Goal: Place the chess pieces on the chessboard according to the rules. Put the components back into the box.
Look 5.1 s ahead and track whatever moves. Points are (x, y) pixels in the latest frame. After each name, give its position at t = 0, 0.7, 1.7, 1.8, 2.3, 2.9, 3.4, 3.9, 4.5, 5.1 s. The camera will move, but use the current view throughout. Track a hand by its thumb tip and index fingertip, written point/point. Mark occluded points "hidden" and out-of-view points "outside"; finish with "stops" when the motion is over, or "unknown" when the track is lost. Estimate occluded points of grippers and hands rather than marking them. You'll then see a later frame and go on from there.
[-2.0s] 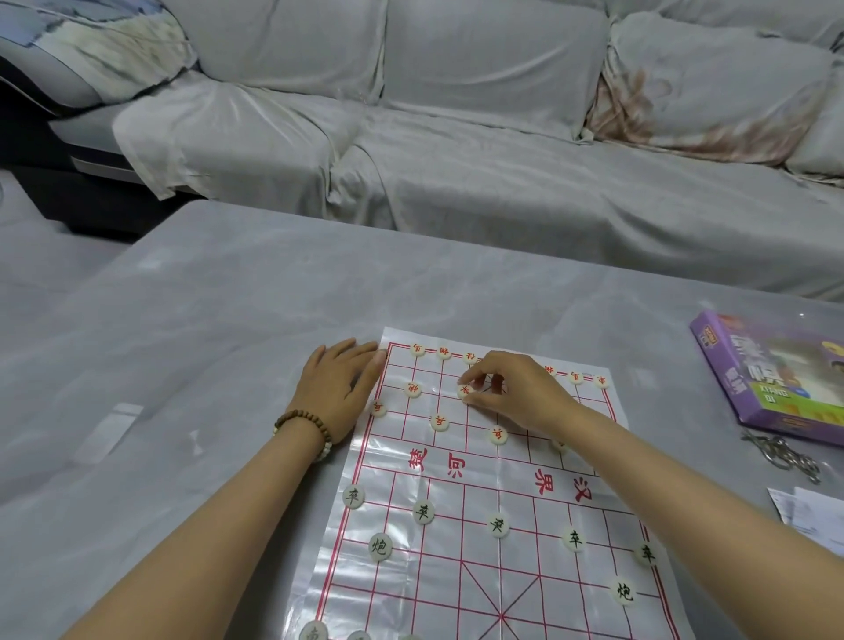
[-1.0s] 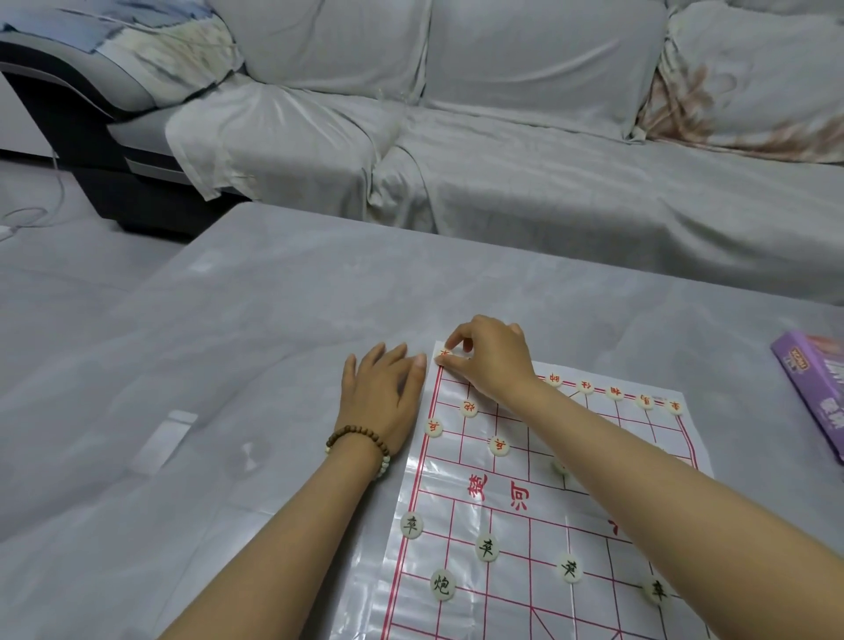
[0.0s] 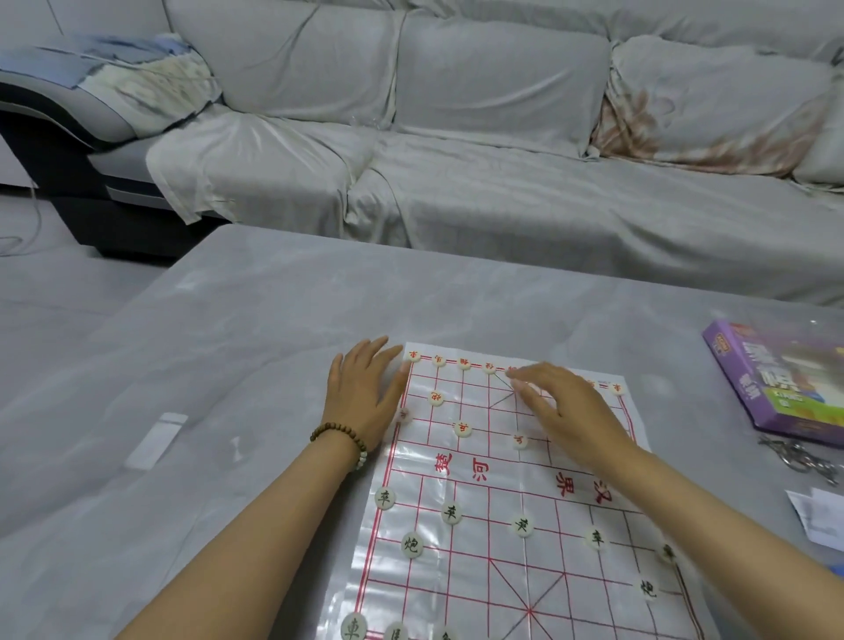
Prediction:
round red soldier chess piece: (521, 439) (521, 439) (477, 410) stops
blue plastic case with clear lid: (839, 581) (839, 581) (839, 581) (839, 581) (839, 581) (839, 581) (839, 581) outside (747, 496) (751, 536)
left hand: (408, 363)/(402, 342) (528, 532)/(502, 451) (484, 458)/(467, 428) (478, 449)/(463, 428) (470, 448)/(462, 431) (555, 451)/(543, 428) outside/(821, 547) outside (820, 538)/(742, 501) (823, 558)/(763, 529)
right hand: (514, 379)/(502, 368) (569, 523)/(539, 458) (476, 409)/(475, 390) (474, 405)/(474, 391) (474, 399)/(478, 389) (668, 452)/(656, 434) outside outside outside outside

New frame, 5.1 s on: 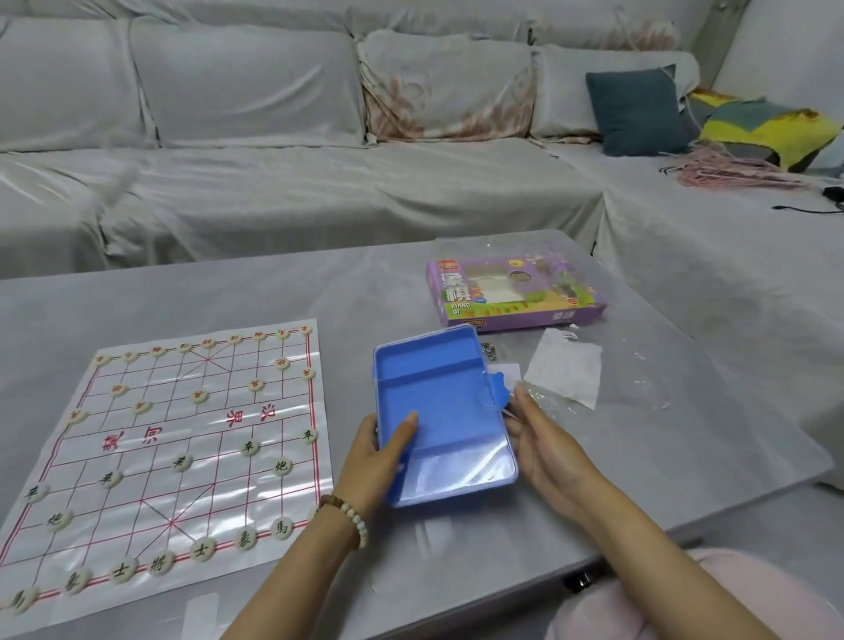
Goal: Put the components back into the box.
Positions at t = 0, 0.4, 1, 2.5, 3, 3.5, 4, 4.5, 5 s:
blue plastic case with clear lid: (442, 416) (424, 426) (421, 434) (450, 465) stops
folded white paper leaflet: (506, 375) (506, 375) (506, 375) (489, 381) (490, 347) (496, 255) (490, 267) (455, 298) (414, 349)
clear plastic packaging tray: (514, 268) (514, 268) (514, 268) (514, 268) (514, 268) (514, 268) (513, 273) (473, 311) (433, 380)
left hand: (413, 410)/(401, 407) (400, 418)/(389, 409) (395, 419)/(382, 414) (429, 410)/(387, 386) (473, 343)/(458, 349) (441, 270)/(444, 274) (446, 278)/(443, 285) (418, 324)/(405, 323) (343, 345)/(359, 355)
right hand: (511, 385)/(474, 388) (462, 412)/(445, 412) (456, 414)/(442, 418) (498, 390)/(511, 383) (505, 352)/(507, 349) (520, 251)/(516, 239) (503, 302)/(504, 288) (491, 335)/(501, 287) (494, 347)/(538, 314)

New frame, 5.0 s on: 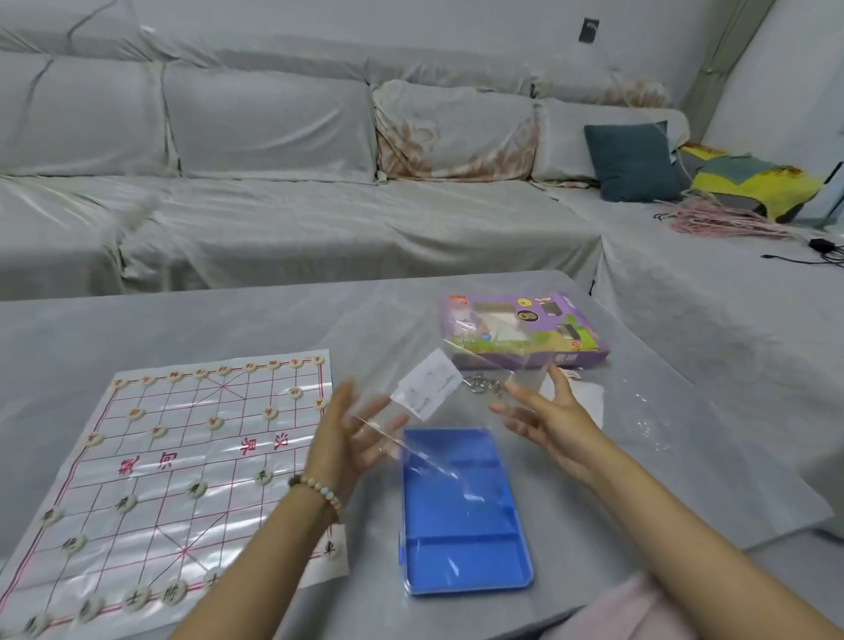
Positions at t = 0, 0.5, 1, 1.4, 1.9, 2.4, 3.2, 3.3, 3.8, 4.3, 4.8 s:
blue plastic case with clear lid: (463, 508) (463, 508) (463, 508) (463, 508) (471, 505) (478, 484) (571, 345) (557, 342) (518, 384) (509, 385) (541, 438)
folded white paper leaflet: (427, 384) (379, 476) (339, 496) (335, 493) (374, 508) (427, 508) (390, 436) (393, 434) (401, 416) (456, 437) (502, 507)
clear plastic packaging tray: (446, 416) (398, 457) (377, 464) (374, 466) (409, 485) (457, 488) (412, 426) (411, 427) (394, 387) (416, 390) (455, 528)
left hand: (363, 379)/(375, 388) (381, 457)/(360, 426) (340, 481)/(323, 449) (336, 478)/(321, 445) (375, 493)/(364, 476) (425, 496)/(415, 483) (384, 419)/(379, 421) (373, 406)/(380, 420) (353, 392)/(381, 401) (373, 379)/(409, 386) (367, 390)/(389, 418)
right hand: (504, 386)/(545, 355) (496, 399)/(494, 390) (485, 483)/(509, 489) (506, 486)/(529, 504) (515, 461)/(509, 493) (549, 438)/(510, 449) (620, 339)/(614, 325) (608, 333)/(601, 320) (558, 373)/(539, 373) (544, 376)/(529, 374) (545, 407)/(533, 415)

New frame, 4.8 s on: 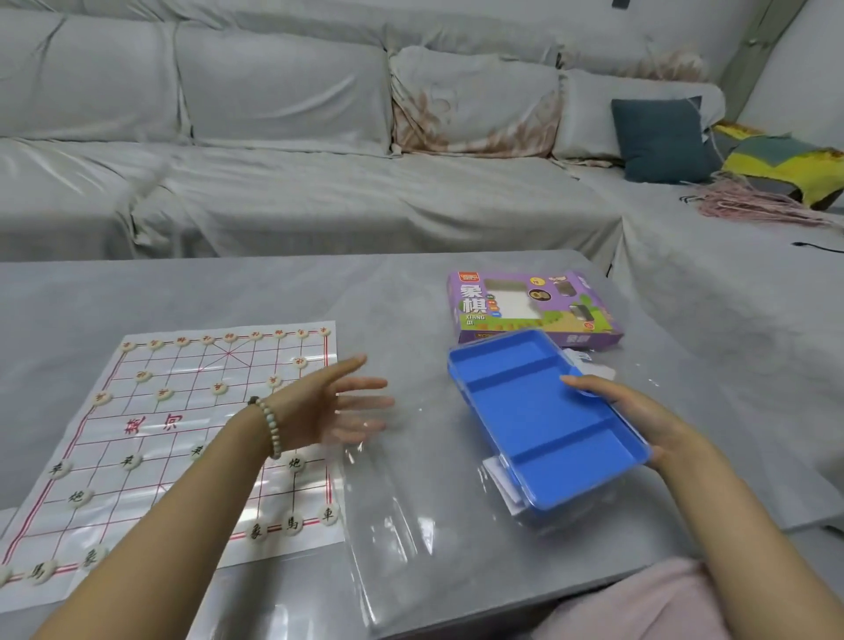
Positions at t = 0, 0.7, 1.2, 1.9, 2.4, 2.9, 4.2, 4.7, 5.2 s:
blue plastic case with clear lid: (547, 417) (530, 376) (463, 420) (449, 413) (442, 412) stops
folded white paper leaflet: (504, 484) (458, 401) hidden hidden hidden hidden hidden hidden hidden
clear plastic packaging tray: (455, 501) (462, 442) (475, 469) (461, 451) (448, 443) stops
metal wire ring puzzle: (496, 364) (496, 364) (496, 364) (496, 364) (496, 364) (506, 370) (489, 487) stops
metal wire ring puzzle: (481, 366) (481, 366) (481, 366) (481, 366) (481, 366) (481, 366) (481, 366) (525, 403) (459, 420)
left hand: (370, 360)/(392, 390) (401, 411)/(400, 421) (438, 438)/(438, 428) (418, 434)/(361, 395) (445, 419)/(430, 379) (443, 432)/(431, 384) (442, 431)/(430, 385) (440, 431)/(430, 386) (438, 387)/(467, 406)
right hand: (553, 384)/(540, 393) (564, 353)/(562, 342) (492, 388)/(504, 373) (473, 427)/(495, 390) (515, 354)/(496, 349) (498, 379)/(494, 368) (506, 423)/(499, 415) (507, 419)/(507, 414) (468, 410)/(475, 397)

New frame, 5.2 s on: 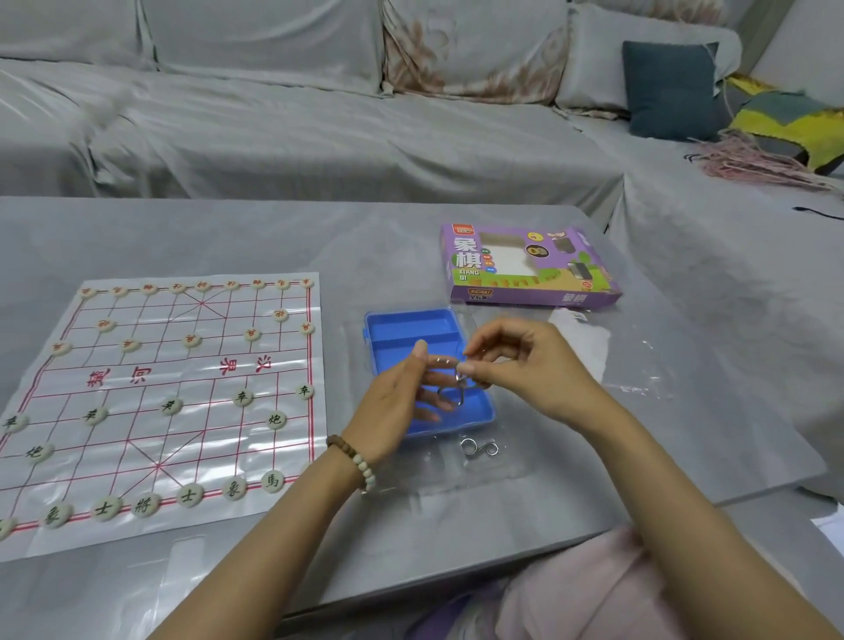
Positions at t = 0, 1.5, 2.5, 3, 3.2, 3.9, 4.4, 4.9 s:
blue plastic case with clear lid: (422, 356) (422, 356) (429, 359) (544, 304) (617, 304) (657, 308) (664, 310) (620, 320)
clear plastic packaging tray: (437, 402) (437, 402) (438, 391) (539, 330) (609, 329) (647, 335) (658, 337) (619, 349)
metal wire ring puzzle: (480, 447) hidden (482, 437) (572, 388) (635, 386) (663, 393) (679, 396) (658, 414)
metal wire ring puzzle: (452, 379) (398, 479) (415, 450) (536, 355) (602, 334) (633, 313) (638, 325) (611, 366)
purple cardboard chess box: (527, 265) (527, 265) (527, 265) (527, 265) (530, 255) (495, 259) (483, 255) (450, 277)
left hand: (429, 343)/(459, 364) (377, 427)/(383, 397) (413, 397)/(357, 349) (495, 314)/(475, 283) (519, 272)/(503, 255) (476, 245)/(450, 251) (551, 322)/(542, 290) (470, 345)/(463, 303)
right hand: (460, 368)/(468, 355) (408, 450)/(402, 429) (470, 378)/(481, 356) (573, 334)/(581, 300) (646, 329)/(660, 302) (684, 336)/(708, 306) (692, 335)/(712, 308) (661, 349)/(663, 307)

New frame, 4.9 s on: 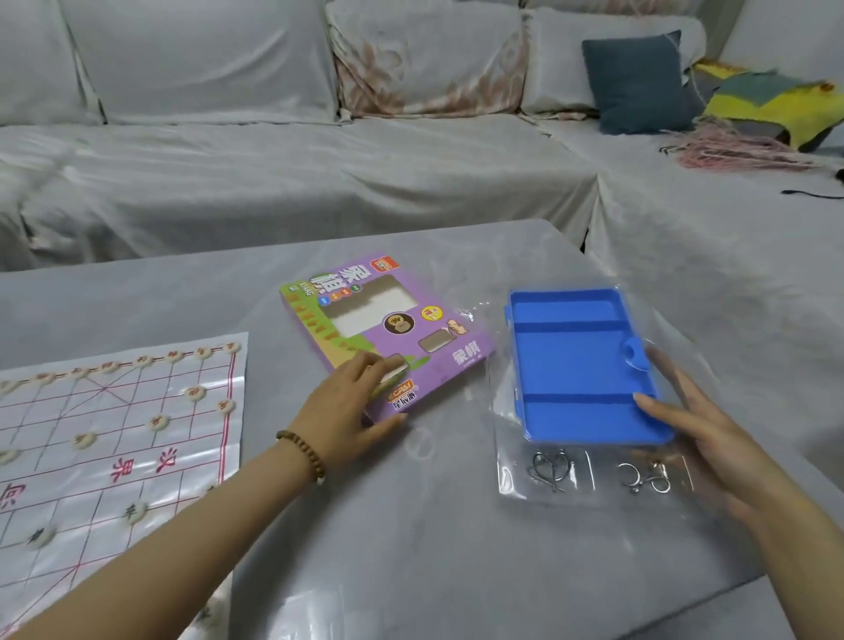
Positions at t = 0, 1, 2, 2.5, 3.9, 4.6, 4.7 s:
blue plastic case with clear lid: (584, 366) (487, 469) (499, 447) (464, 444) (366, 353) (366, 370) (363, 370)
clear plastic packaging tray: (589, 399) (507, 503) (517, 476) (486, 473) (427, 427) hidden hidden
metal wire ring puzzle: (644, 478) (597, 549) (599, 516) (562, 512) (454, 404) (427, 428) (426, 431)
metal wire ring puzzle: (550, 468) (518, 604) (531, 556) (494, 561) (394, 429) (358, 447) (356, 449)
purple cardboard chess box: (385, 330) (374, 328) (370, 327) (369, 327) (389, 374) (390, 402) (389, 404)
left hand: (410, 412)/(404, 357) (344, 366)/(357, 343) (358, 370)/(360, 346) (348, 372)/(349, 346) (356, 424)/(370, 391) (318, 561)/(339, 417) (325, 564)/(341, 419)
right hand: (636, 401)/(635, 344) (542, 474)/(522, 410) (557, 456)/(527, 402) (516, 444)/(498, 395) (449, 429)/(490, 384) (510, 491)/(487, 415) (496, 515)/(476, 414)

